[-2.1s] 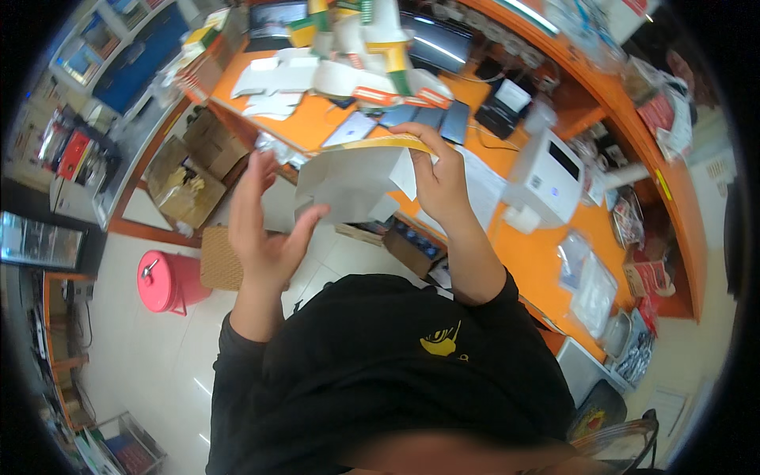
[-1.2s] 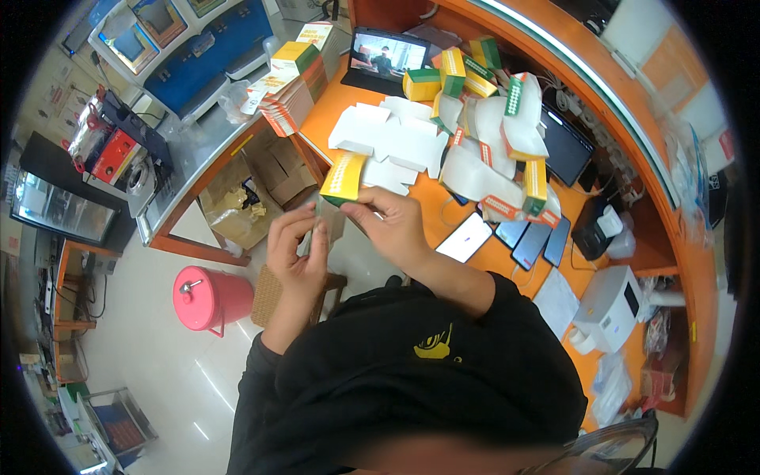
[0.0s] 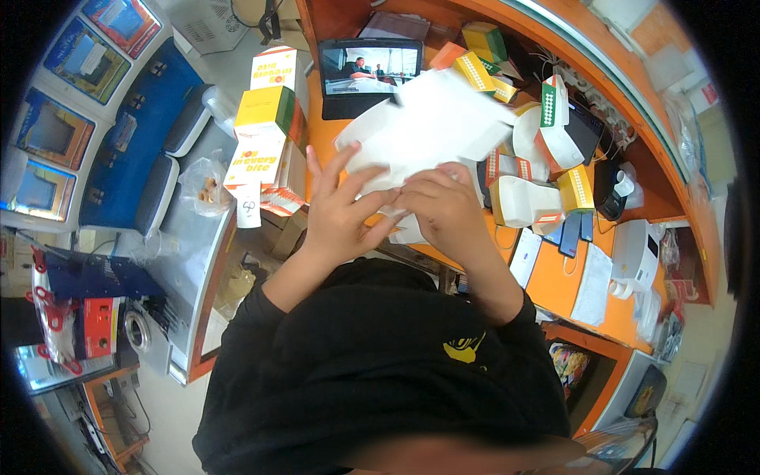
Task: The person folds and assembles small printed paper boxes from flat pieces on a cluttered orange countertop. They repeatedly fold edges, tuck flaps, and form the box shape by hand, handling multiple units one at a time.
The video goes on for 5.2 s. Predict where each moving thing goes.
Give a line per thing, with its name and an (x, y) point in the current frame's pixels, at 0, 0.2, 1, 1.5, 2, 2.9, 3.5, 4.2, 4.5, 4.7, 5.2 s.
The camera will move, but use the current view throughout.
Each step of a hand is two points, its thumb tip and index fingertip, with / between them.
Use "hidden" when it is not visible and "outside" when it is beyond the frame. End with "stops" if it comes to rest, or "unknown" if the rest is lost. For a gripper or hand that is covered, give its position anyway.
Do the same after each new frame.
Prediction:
printed yellow, green and orange paper box: (427, 133) (399, 103) (360, 161) (357, 167) (340, 178) (425, 173) (398, 243) (367, 184) (344, 216) (372, 183) (367, 211)
left hand: (393, 208)/(389, 189) (379, 200)/(379, 193) (393, 185)/(396, 169) (393, 186)/(400, 176) (382, 200)/(393, 185) (383, 232)/(368, 184) (354, 198)/(355, 195) (358, 227)/(345, 174) (335, 197)/(339, 188) (349, 219)/(356, 214) (352, 211)/(347, 202)
right hand: (412, 207)/(397, 198) (422, 177)/(462, 154) (413, 213)/(422, 205) (401, 206)/(407, 193) (395, 211)/(397, 198) (385, 198)/(386, 192) (372, 217)/(385, 201) (349, 235)/(358, 227) (346, 219)/(366, 191) (386, 208)/(389, 190) (366, 221)/(360, 213)

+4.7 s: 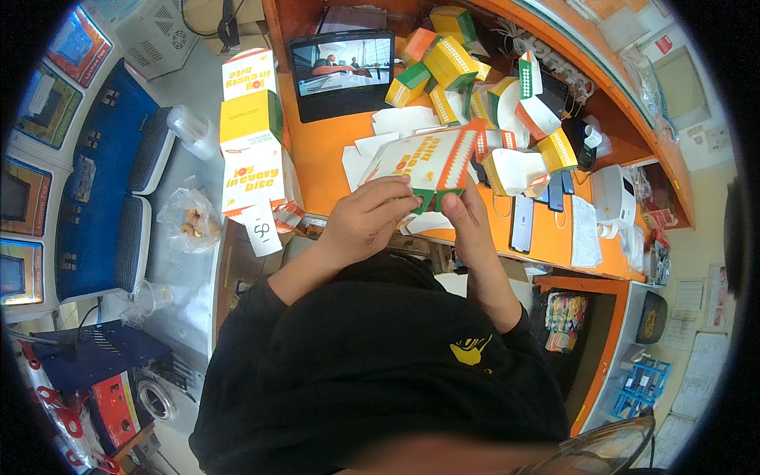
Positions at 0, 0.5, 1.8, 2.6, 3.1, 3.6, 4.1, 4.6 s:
printed yellow, green and orange paper box: (422, 169) (430, 198) (416, 212) (398, 214) (400, 219) (408, 233) (512, 255) (549, 184)
left hand: (401, 209)/(412, 202) (409, 200)/(405, 191) (378, 171)/(362, 147) (401, 207)/(406, 201) (407, 222)/(408, 209) (417, 239)/(418, 215) (440, 222)/(435, 210) (500, 300)/(430, 174)
right hand: (447, 190)/(435, 173) (423, 207)/(421, 200) (457, 176)/(467, 172) (410, 211)/(421, 210) (414, 219)/(422, 220) (417, 212)/(419, 196) (478, 208)/(472, 213) (568, 142)/(538, 124)

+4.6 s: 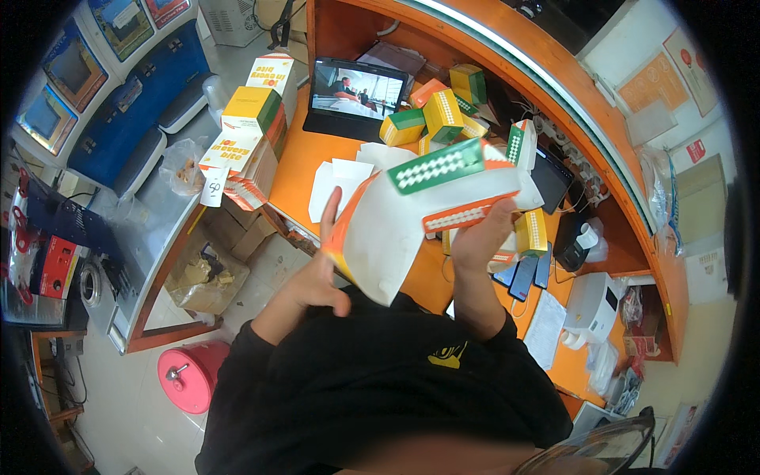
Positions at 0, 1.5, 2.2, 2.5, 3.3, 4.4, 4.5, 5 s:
printed yellow, green and orange paper box: (416, 208) (347, 35) (356, 37) stops
printed yellow, green and orange paper box: (338, 186) (338, 186) (369, 194) (346, 189) (312, 144) (285, 137) (276, 130) (283, 134)
left hand: (346, 318)/(340, 187) (273, 207)/(282, 177) (304, 246)/(322, 235) (330, 244)/(340, 236) (332, 194)/(332, 170) (308, 190)/(304, 171) (312, 189)/(303, 156) (302, 190)/(307, 185)
right hand: (510, 202)/(485, 180) (387, 80)/(393, 64) (345, 220)/(347, 213) (335, 200)/(340, 201) (345, 157)/(351, 155) (311, 200)/(319, 188) (305, 203)/(312, 187) (322, 183)/(326, 177)

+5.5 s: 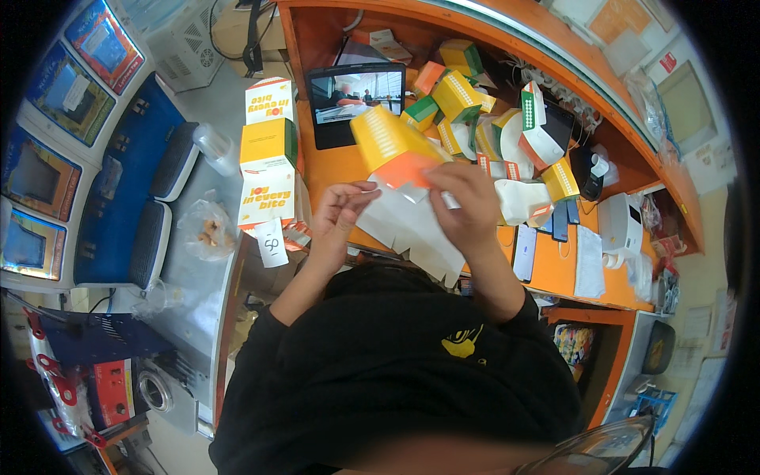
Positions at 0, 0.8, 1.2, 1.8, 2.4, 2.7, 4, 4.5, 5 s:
printed yellow, green and orange paper box: (398, 152) (350, 196) (354, 191) (431, 146) (439, 167) (437, 233) (377, 192) (360, 204) (353, 221)
left hand: (350, 210)/(357, 187) (370, 218)/(370, 211) (369, 206)/(372, 190) (353, 197)/(354, 177) (382, 224)/(367, 207) (375, 211)/(373, 206) (390, 216)/(392, 198) (381, 204)/(380, 192) (397, 219)/(392, 195)
right hand: (434, 188)/(431, 177) (390, 226)/(386, 213) (386, 228)/(376, 209) (431, 194)/(419, 178) (409, 203)/(404, 192) (392, 214)/(384, 203) (429, 194)/(426, 175) (405, 220)/(408, 208) (406, 224)/(409, 212)

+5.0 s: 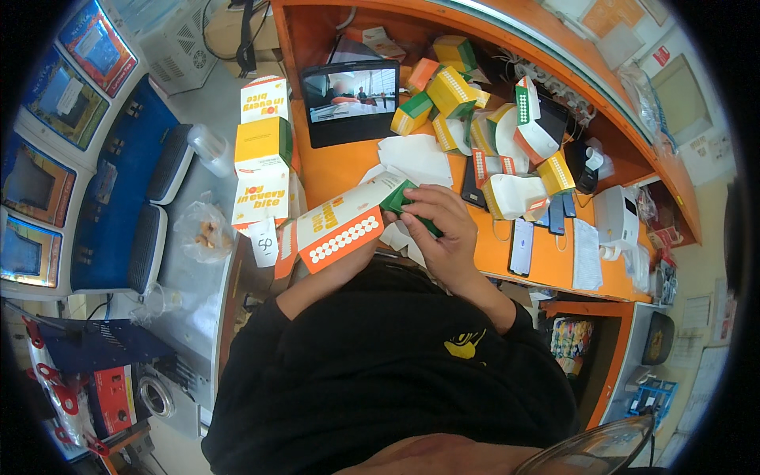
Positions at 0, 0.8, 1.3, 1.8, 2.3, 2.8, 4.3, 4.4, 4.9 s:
printed yellow, green and orange paper box: (353, 217) (382, 205) (362, 207) (361, 219) (363, 219) (399, 214) (414, 218) (416, 219) (445, 199)
left hand: (395, 215)/(390, 192) (424, 245)/(425, 226) (319, 187)/(340, 182) (369, 215)/(372, 209) (378, 228)/(389, 209) (370, 208)/(366, 201) (393, 198)/(382, 177) (388, 196)/(377, 177) (372, 223)/(370, 162)
right hand: (404, 220)/(407, 208) (406, 227)/(407, 207) (378, 234)/(371, 220) (373, 220)/(385, 215) (377, 214)/(388, 195) (427, 183)/(441, 176) (429, 213)/(429, 203) (439, 209)/(440, 198) (501, 173)/(485, 179)

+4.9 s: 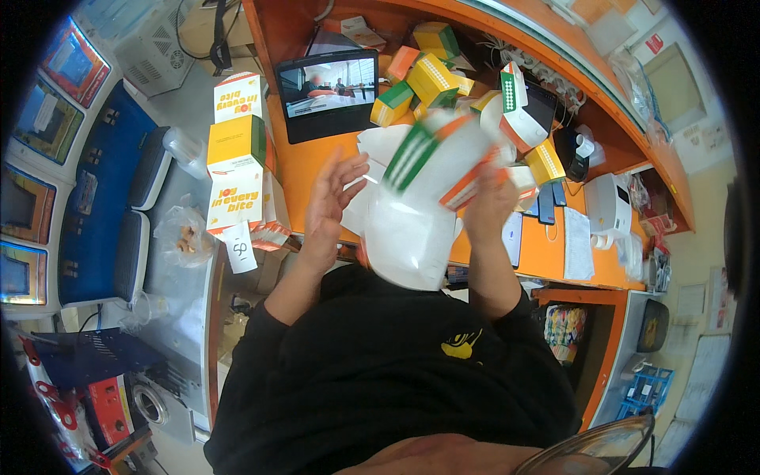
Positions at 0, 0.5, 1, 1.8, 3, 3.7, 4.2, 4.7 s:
printed yellow, green and orange paper box: (422, 196) (374, 202) (384, 227) (367, 131) (397, 35) stops
printed yellow, green and orange paper box: (364, 204) (364, 204) (364, 204) (364, 204) (389, 194) (396, 208) (397, 198) (379, 187)
left hand: (343, 226)/(343, 159) (376, 242)/(365, 185) (379, 221)/(384, 201) (334, 220)/(298, 178) (384, 251)/(387, 236) (380, 212)/(387, 224) (366, 207)/(371, 219) (386, 230)/(366, 177)
right hand: (483, 166)/(467, 172) (396, 197)/(405, 169) (400, 211)/(389, 199) (389, 150)/(388, 146) (383, 215)/(386, 219) (393, 215)/(390, 218) (414, 186)/(413, 185) (368, 218)/(371, 197)

